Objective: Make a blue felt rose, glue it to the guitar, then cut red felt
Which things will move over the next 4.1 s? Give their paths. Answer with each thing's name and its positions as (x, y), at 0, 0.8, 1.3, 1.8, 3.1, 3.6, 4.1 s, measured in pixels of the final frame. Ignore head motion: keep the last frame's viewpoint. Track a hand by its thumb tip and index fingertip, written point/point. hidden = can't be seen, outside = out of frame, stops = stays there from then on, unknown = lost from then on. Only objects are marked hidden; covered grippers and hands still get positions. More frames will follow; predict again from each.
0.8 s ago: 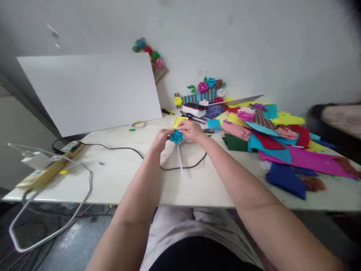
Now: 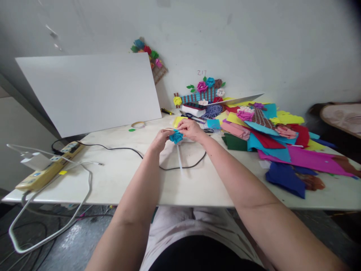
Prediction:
thin wooden stick: (171, 129) (171, 131) (177, 130) (178, 130) (179, 132) (180, 132) (176, 127)
left hand: (175, 133)/(176, 134) (175, 135)/(176, 133) (174, 129)/(175, 133) (176, 130)/(176, 134) (179, 133)/(176, 137) (179, 132)/(175, 136) (175, 133)/(175, 125)
right hand: (179, 131)/(176, 132) (180, 132)/(178, 133) (180, 132)/(178, 133) (182, 132)/(177, 133) (182, 135)/(189, 138) (182, 134)/(186, 137) (180, 130)/(181, 134)

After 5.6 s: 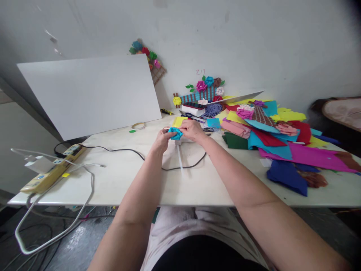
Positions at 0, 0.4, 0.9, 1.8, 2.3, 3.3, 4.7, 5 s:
blue felt rose: (175, 133) (176, 133) (175, 131) (174, 131) (171, 129) (169, 129) stops
white hot glue gun: (179, 142) (179, 142) (179, 142) (179, 142) (179, 142) (178, 139) (188, 122) (188, 123)
thin wooden stick: (175, 127) (176, 126) (177, 126) (179, 125) (193, 118) hidden hidden hidden
left hand: (177, 133)/(175, 131) (178, 133)/(175, 128) (177, 133)/(175, 128) (176, 132)/(175, 128) (174, 130)/(172, 126) (172, 130)/(170, 127) stops
right hand: (180, 129)/(179, 133) (181, 128)/(178, 130) (180, 127)/(179, 130) (182, 126)/(189, 132) (198, 121)/(199, 125) (184, 140)/(183, 135) (190, 129)/(193, 130) (191, 130)/(194, 130)

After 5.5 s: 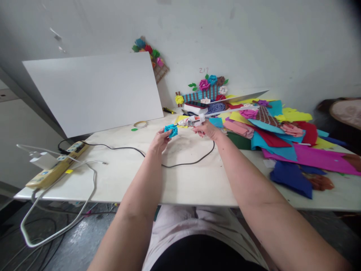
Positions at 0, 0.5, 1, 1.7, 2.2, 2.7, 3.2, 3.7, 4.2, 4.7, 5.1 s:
blue felt rose: (171, 131) (172, 131) (172, 131) (172, 131) (170, 130) (167, 128) (168, 128) (172, 130) (176, 132) (180, 134) (181, 136)
white hot glue gun: (193, 120) (193, 121) (193, 121) (193, 120) (196, 116) (194, 120) (184, 135) (183, 136) (188, 138) stops
left hand: (173, 130)/(171, 128) (173, 131)/(171, 129) (173, 131)/(172, 129) (173, 131)/(171, 128) (171, 130)/(169, 128) (168, 128)/(165, 127) (169, 128)/(166, 127) (174, 130)/(171, 124) (177, 132)/(175, 126) (181, 135)/(179, 128) (184, 138)/(180, 132)
right hand: (193, 129)/(196, 130) (192, 130)/(197, 130) (192, 130)/(198, 130) (193, 129)/(197, 128) (194, 127)/(199, 128) (193, 129)/(193, 123) (188, 139)/(188, 136) (188, 138)/(189, 136) (185, 126)/(185, 130) (186, 130)/(186, 131) (186, 130)/(187, 132)

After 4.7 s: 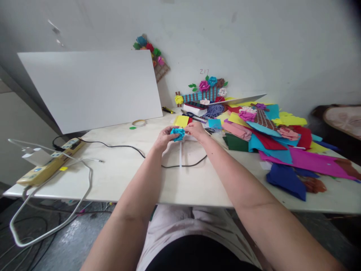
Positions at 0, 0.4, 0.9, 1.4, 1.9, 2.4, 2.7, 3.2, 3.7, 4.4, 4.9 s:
thin wooden stick: hidden hidden hidden hidden hidden hidden (195, 126) (199, 128) (199, 123) (186, 128) (185, 129)
right hand: (185, 130)/(185, 131) (185, 130)/(186, 132) (184, 130)/(187, 131) (185, 130)/(187, 132) (183, 130)/(186, 132) (185, 128)/(187, 130) (200, 126)/(200, 129) (207, 134)/(208, 132) (205, 129)/(203, 129) (186, 130)/(182, 128) (185, 132)/(182, 129)

